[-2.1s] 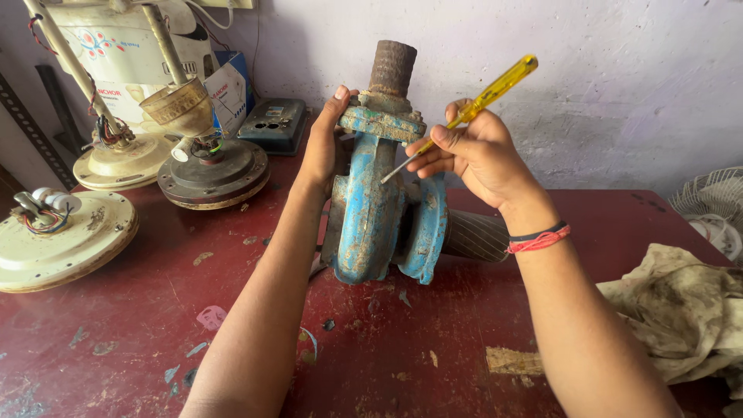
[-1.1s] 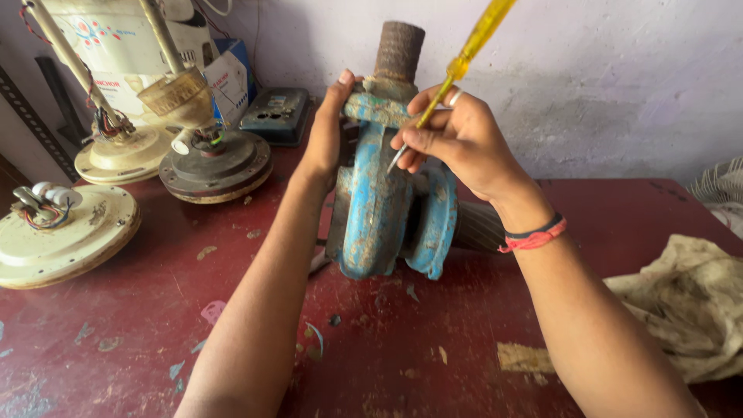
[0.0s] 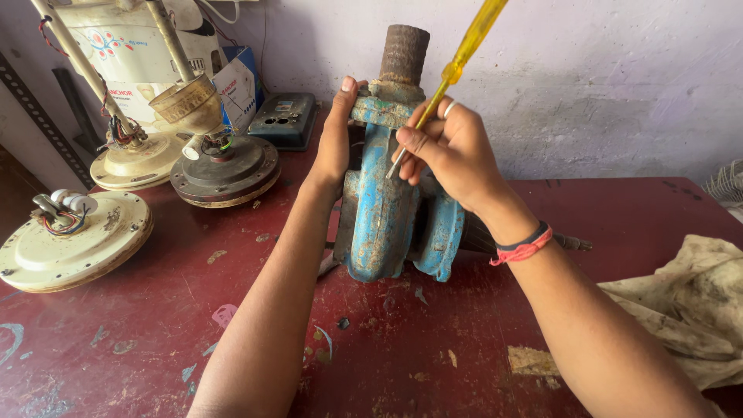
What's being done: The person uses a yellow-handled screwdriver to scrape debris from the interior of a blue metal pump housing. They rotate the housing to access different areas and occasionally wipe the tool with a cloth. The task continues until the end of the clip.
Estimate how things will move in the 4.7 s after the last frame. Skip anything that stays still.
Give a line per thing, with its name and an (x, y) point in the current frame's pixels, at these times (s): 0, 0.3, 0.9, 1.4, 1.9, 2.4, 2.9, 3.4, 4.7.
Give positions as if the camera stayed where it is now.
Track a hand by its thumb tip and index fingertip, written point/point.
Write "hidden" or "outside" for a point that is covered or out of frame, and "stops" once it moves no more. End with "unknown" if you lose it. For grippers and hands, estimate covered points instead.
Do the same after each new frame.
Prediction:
yellow-handled screwdriver: (449, 77) (441, 79) (429, 82) (439, 84) (454, 84) (459, 80) (452, 81) (452, 86) (446, 93)
right hand: (402, 135)/(412, 130) (401, 140)/(406, 139) (398, 145)/(402, 142) (402, 146)/(409, 142) (405, 146)/(414, 145) stops

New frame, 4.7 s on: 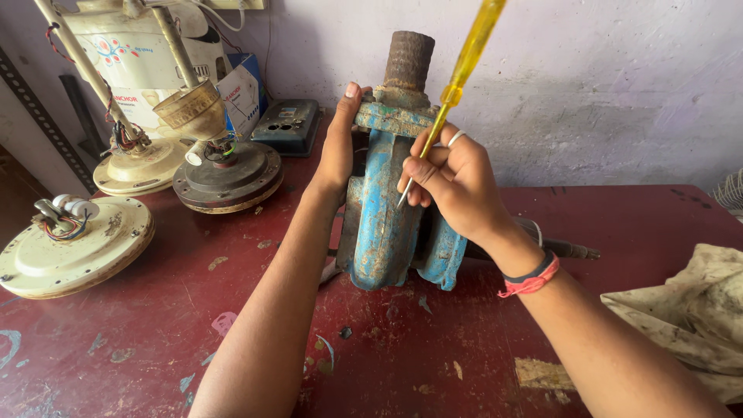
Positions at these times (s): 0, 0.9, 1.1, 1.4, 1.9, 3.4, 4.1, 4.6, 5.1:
right hand: (410, 153)/(419, 150) (397, 158)/(405, 153) (401, 154)/(409, 150) (398, 157)/(406, 154) (399, 159)/(407, 155) (397, 167)/(406, 161) (410, 157)/(415, 153) (404, 159)/(411, 155) (403, 154)/(411, 150)

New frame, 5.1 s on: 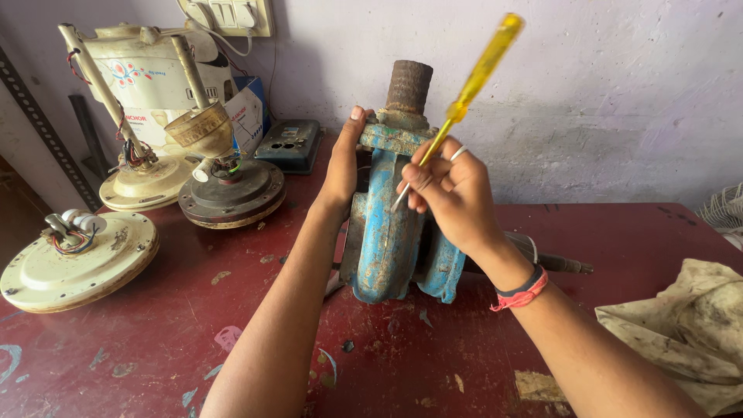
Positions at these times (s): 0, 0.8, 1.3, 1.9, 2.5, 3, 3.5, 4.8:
yellow-handled screwdriver: (456, 113) (452, 105) (448, 114) (472, 109) (470, 121) (466, 121) (469, 121) (516, 144)
right hand: (407, 173)/(414, 169) (407, 161)/(414, 159) (412, 161)/(418, 160) (419, 160)/(427, 160) (429, 171)/(434, 168) (429, 173)/(432, 168) (430, 170)/(433, 167) (435, 164)/(443, 167)

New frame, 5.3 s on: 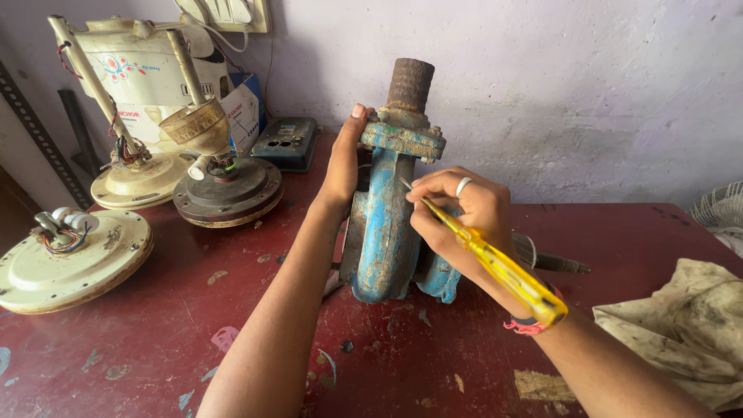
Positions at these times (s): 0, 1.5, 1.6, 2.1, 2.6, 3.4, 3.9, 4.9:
yellow-handled screwdriver: (472, 240) (465, 279) (461, 275) (468, 250) (532, 133) (500, 161) (454, 217) (479, 186)
right hand: (417, 198)/(414, 188) (412, 219)/(418, 216) (409, 218)/(414, 215) (411, 205)/(413, 202) (444, 155)/(443, 148) (416, 166)/(420, 163) (400, 189)/(401, 180) (417, 180)/(414, 172)

